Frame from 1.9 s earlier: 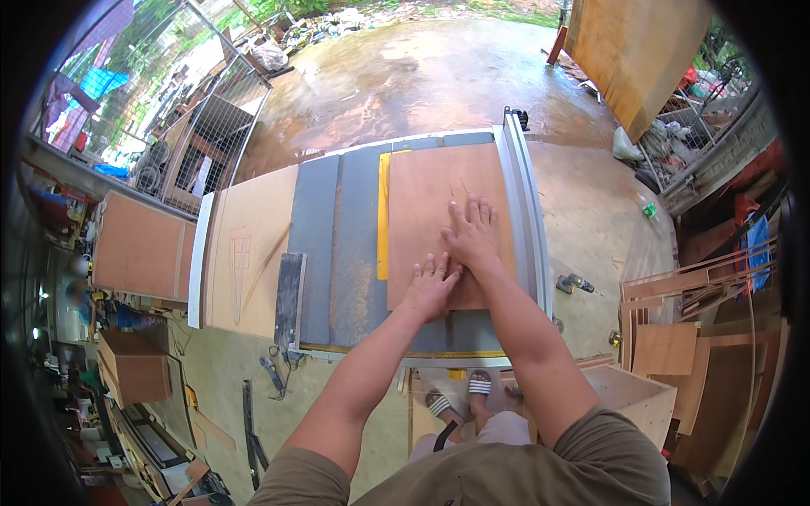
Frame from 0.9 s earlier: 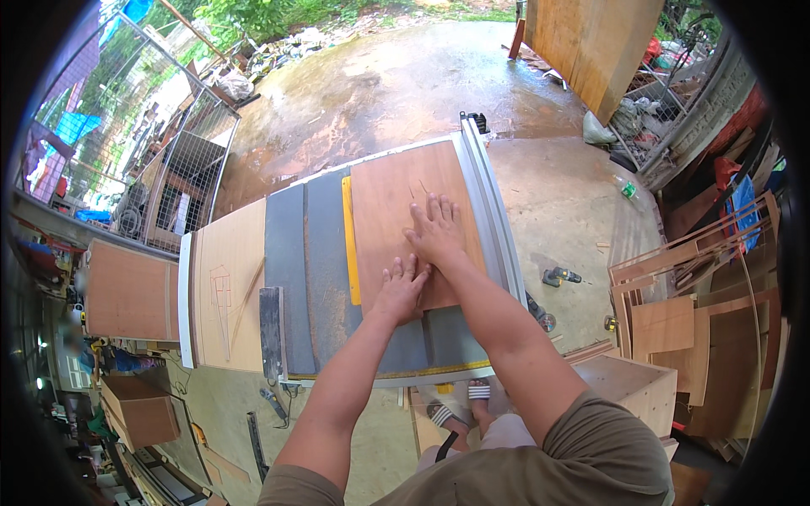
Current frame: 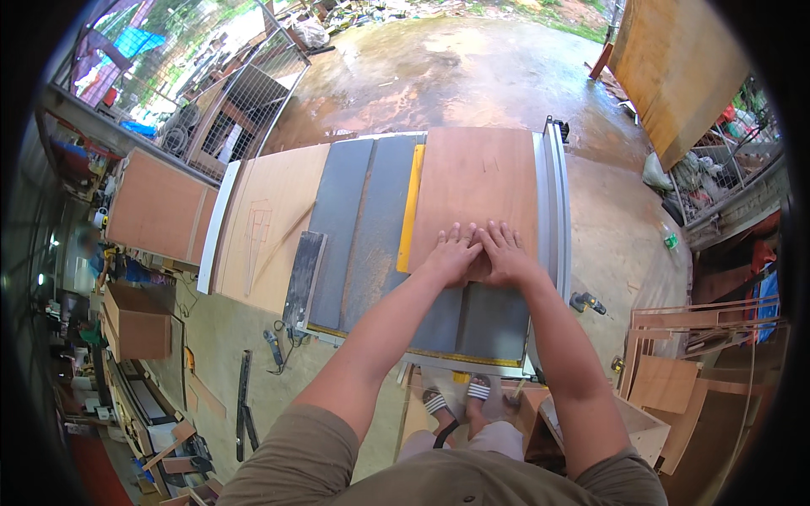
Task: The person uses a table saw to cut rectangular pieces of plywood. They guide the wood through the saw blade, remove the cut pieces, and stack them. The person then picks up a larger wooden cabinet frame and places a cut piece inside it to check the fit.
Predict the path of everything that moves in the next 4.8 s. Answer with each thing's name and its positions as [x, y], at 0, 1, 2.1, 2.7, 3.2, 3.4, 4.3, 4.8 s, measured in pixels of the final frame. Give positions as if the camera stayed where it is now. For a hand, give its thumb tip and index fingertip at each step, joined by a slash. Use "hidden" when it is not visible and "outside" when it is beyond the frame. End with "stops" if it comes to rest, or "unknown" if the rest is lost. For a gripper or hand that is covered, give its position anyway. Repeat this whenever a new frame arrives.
plain plywood panel: [475, 200] [477, 187] [477, 176] [476, 165] [477, 158] [478, 155] [476, 135] [478, 125]
left hand: [466, 265]/[481, 240] [471, 254]/[481, 225] [472, 236]/[483, 211] [473, 240]/[484, 200] [471, 228]/[482, 193] [471, 225]/[482, 190] [495, 227]/[497, 212] [491, 327]/[485, 294]
right hand: [486, 276]/[483, 231] [487, 272]/[488, 217] [488, 258]/[488, 204] unknown

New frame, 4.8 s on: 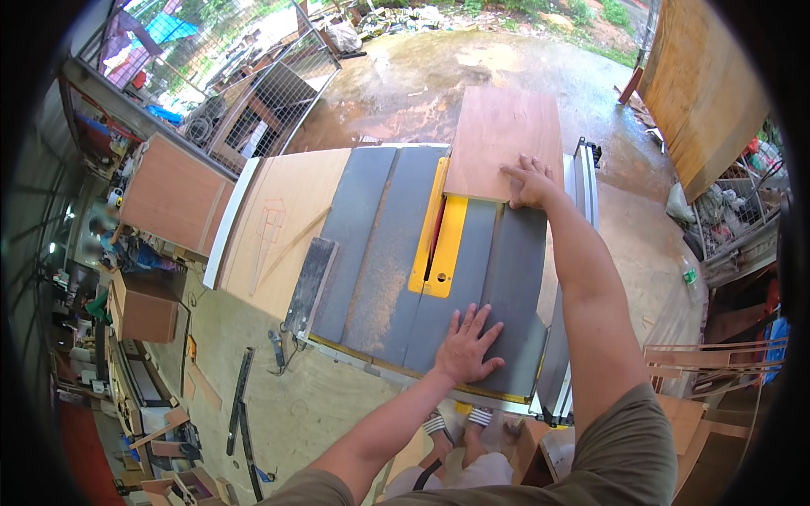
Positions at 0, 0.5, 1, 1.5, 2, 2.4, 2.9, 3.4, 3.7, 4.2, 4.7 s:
plain plywood panel: [506, 142] [508, 130] [505, 137] [494, 124] [500, 122] [480, 136] [384, 154] [239, 169] [309, 163] [331, 190] [221, 250]
left hand: [501, 358]/[499, 322] [505, 363]/[501, 326] [510, 361]/[503, 322] [513, 362]/[509, 319] [442, 449]/[440, 426] [355, 504]/[346, 491] [368, 501]/[359, 491] [360, 483]/[354, 476] [356, 445]/[353, 437] [342, 460]/[340, 455] [326, 360]/[324, 357]
right hand: [516, 208]/[505, 167] [515, 193]/[510, 154] [522, 157]/[519, 155] [537, 120]/[528, 114] [554, 113]/[546, 106] [529, 125]/[520, 116] [415, 132]/[410, 125] [296, 119]/[277, 109] [356, 123]/[332, 125] [360, 170]/[346, 169] [249, 244]/[233, 219]

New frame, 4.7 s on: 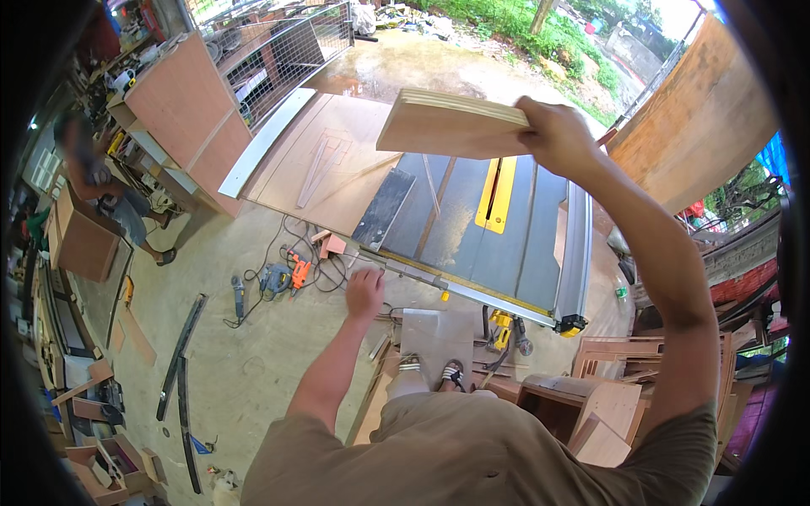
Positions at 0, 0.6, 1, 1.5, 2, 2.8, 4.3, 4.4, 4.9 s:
plain plywood panel: [458, 125] [653, 355] [612, 412] [587, 422] [651, 467] hidden [572, 471] [574, 469] [578, 473]
thin wooden offcut strip: [432, 186] [432, 186] [411, 161] hidden hidden hidden hidden hidden hidden
left hand: [380, 279]/[378, 275] [435, 200]/[435, 200] [422, 198]/[421, 200] [315, 222]/[306, 201] [373, 371]/[368, 361] [503, 424]/[502, 415] [578, 414]/[596, 404] [578, 412]/[594, 403] [583, 409]/[589, 406]
right hand: [525, 132]/[520, 115] [726, 423]/[749, 388] [660, 462]/[665, 455] [636, 465]/[649, 448] outside [513, 451]/[518, 434] outside outside outside

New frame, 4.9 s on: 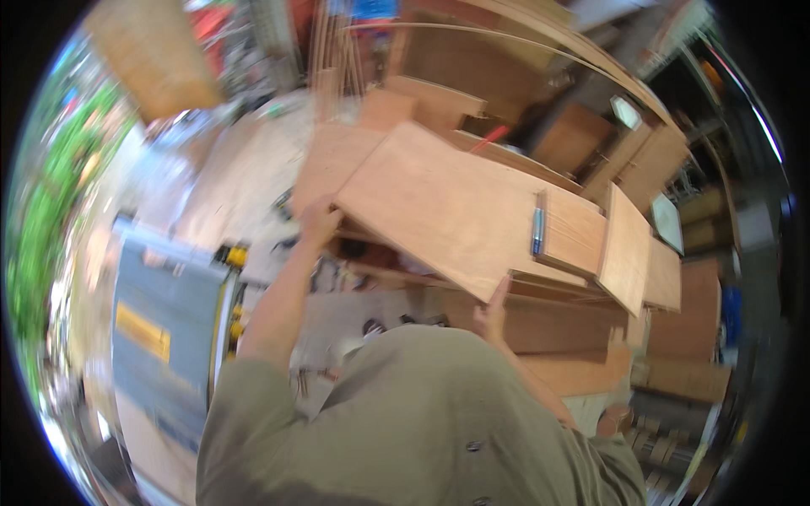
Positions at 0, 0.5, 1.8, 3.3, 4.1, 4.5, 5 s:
plain plywood panel: [430, 206] [437, 211] [422, 192] stops
plywood panel marked 25: [624, 248] [624, 248] [625, 239] [234, 365] [267, 342] [316, 382] [255, 363]
left hand: [340, 212]/[340, 201] [323, 210]/[328, 196] [402, 316]/[392, 312] [247, 327]/[272, 303] [314, 411]/[297, 398] [357, 420]/[358, 419] [297, 397]/[298, 398]
right hand: [478, 303]/[509, 277] [465, 300]/[498, 274] [639, 292]/[634, 282] [328, 304]/[315, 294] [342, 274]/[324, 272] [356, 320]/[366, 312] [293, 309]/[301, 304]

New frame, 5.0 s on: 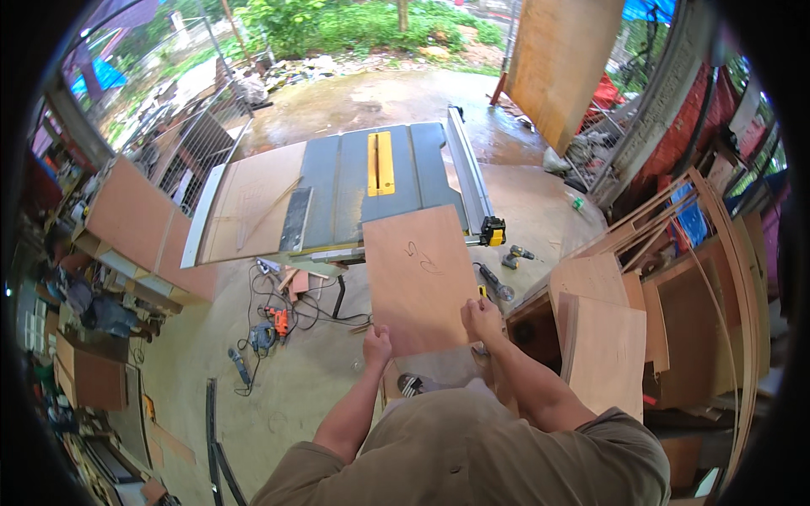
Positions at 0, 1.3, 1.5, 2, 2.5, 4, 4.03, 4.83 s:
plywood panel marked 25: [419, 281] [358, 262] [353, 270] [373, 252] [408, 282] [429, 268] [429, 265] [420, 249]
left hand: [383, 327]/[378, 328] [373, 278]/[369, 267] [364, 275]/[362, 269] [387, 318]/[382, 316] [352, 343]/[368, 324] [427, 331]/[440, 326] [428, 329]/[441, 325] [419, 334]/[424, 295]
right hand: [473, 301]/[477, 306] [449, 311]/[470, 263] [448, 313]/[494, 252] [480, 225]/[482, 209] [434, 227]/[444, 212] [418, 232]/[423, 209] [418, 232]/[423, 209] [408, 221]/[419, 201]

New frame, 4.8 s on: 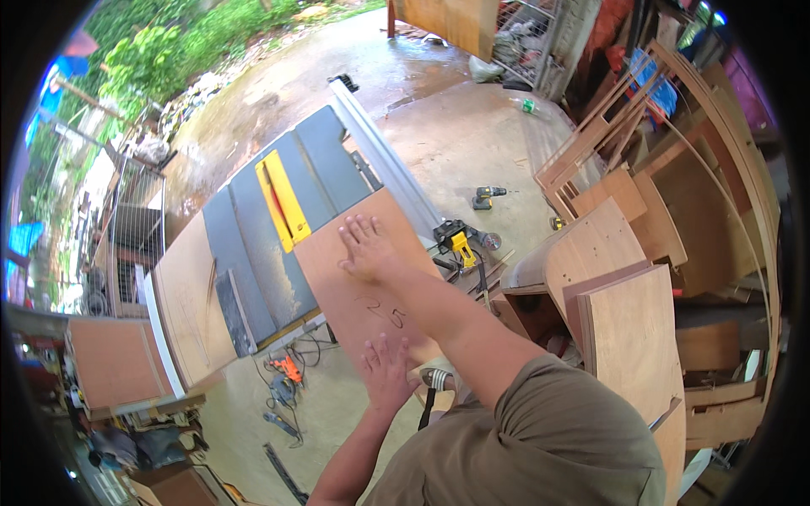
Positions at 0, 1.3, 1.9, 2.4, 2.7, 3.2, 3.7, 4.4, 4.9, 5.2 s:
plywood panel marked 25: [373, 288] [372, 275] [374, 263] [363, 254] [363, 250] [361, 244] [353, 240] [346, 232] stops
left hand: [416, 381]/[403, 342] [416, 327]/[411, 299] [423, 307]/[419, 280] [415, 295]/[410, 268] unknown
right hand: [344, 260]/[346, 225] [351, 242]/[344, 211] unknown

